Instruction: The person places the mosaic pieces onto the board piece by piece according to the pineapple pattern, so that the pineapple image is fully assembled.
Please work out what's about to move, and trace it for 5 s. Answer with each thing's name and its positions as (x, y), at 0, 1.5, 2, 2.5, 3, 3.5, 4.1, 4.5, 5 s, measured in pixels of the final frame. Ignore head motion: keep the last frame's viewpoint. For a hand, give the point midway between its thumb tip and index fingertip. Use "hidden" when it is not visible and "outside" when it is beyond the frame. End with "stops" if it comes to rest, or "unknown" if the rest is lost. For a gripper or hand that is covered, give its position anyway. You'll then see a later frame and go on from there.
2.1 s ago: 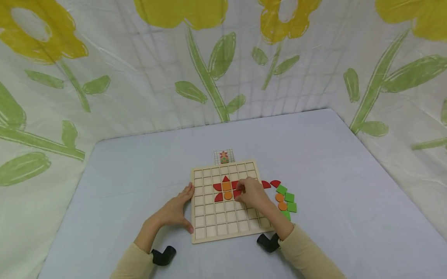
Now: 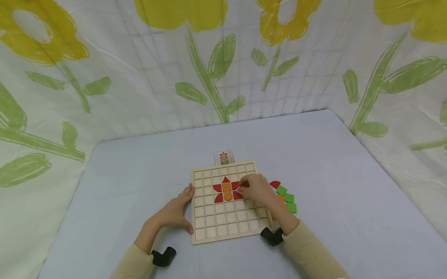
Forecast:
orange round piece: hidden (274, 215) (257, 198) (237, 198) (220, 208) stops
right hand: (236, 189) (272, 217) (253, 200) (232, 201) (216, 210) (216, 211) (217, 210) (242, 194) (277, 185)

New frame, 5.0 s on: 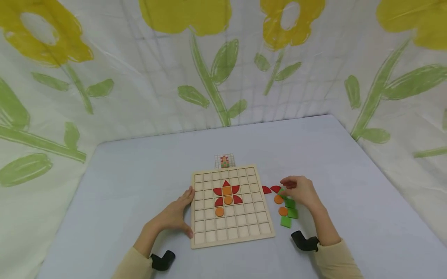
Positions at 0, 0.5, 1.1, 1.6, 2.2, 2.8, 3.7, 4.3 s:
green square piece: (282, 193) (283, 195) (286, 191) (287, 191) (285, 187) (271, 186) (237, 205) (230, 210)
right hand: (278, 190) (280, 194) (282, 193) (282, 193) (282, 190) (269, 188) (233, 206) (226, 212)

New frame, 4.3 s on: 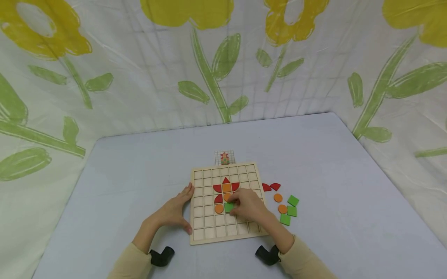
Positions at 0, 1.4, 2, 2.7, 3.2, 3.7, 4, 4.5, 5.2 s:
orange round piece: (278, 198) hidden (278, 199) (262, 199) (239, 205) stops
right hand: (225, 209) (266, 196) (273, 199) (256, 199) (234, 208) (235, 207) (239, 204) (278, 194) (289, 202)

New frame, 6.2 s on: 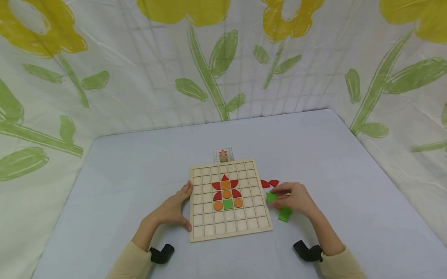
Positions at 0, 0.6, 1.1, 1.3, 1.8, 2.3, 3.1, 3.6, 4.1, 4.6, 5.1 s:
green square piece: (271, 197) (227, 215) (219, 217) stops
orange round piece: (279, 207) (279, 207) (279, 207) (279, 207) (279, 207) (279, 207) (278, 204) (270, 201) (247, 207) (232, 214) (229, 215)
right hand: (268, 200) (224, 217) (215, 219) (215, 219) (215, 219) (231, 211) (273, 208) (265, 202) (241, 208) (227, 216) (224, 218)

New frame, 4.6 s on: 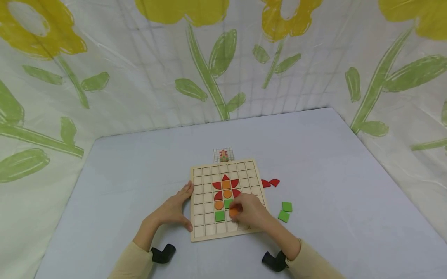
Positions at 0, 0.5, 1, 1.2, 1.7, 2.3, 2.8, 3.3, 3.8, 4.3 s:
green square piece: (287, 207) (287, 207) (287, 207) (287, 207) (287, 207) (287, 207) (286, 203) (263, 204) (245, 212) (241, 212)
right hand: (228, 215) (225, 218) (226, 218) (226, 217) (264, 201) (287, 207) (284, 206) (262, 206) (243, 213) (239, 214)

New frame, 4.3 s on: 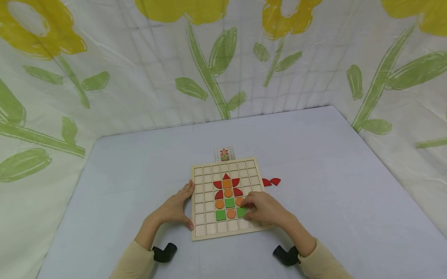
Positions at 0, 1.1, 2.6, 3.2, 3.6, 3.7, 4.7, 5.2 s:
red quarter-circle piece: (275, 181) (275, 181) (222, 226) (222, 229) (221, 227) stops
right hand: (239, 213) (270, 182) (217, 230) (216, 231) (217, 232) (217, 230) (240, 205) (276, 213)

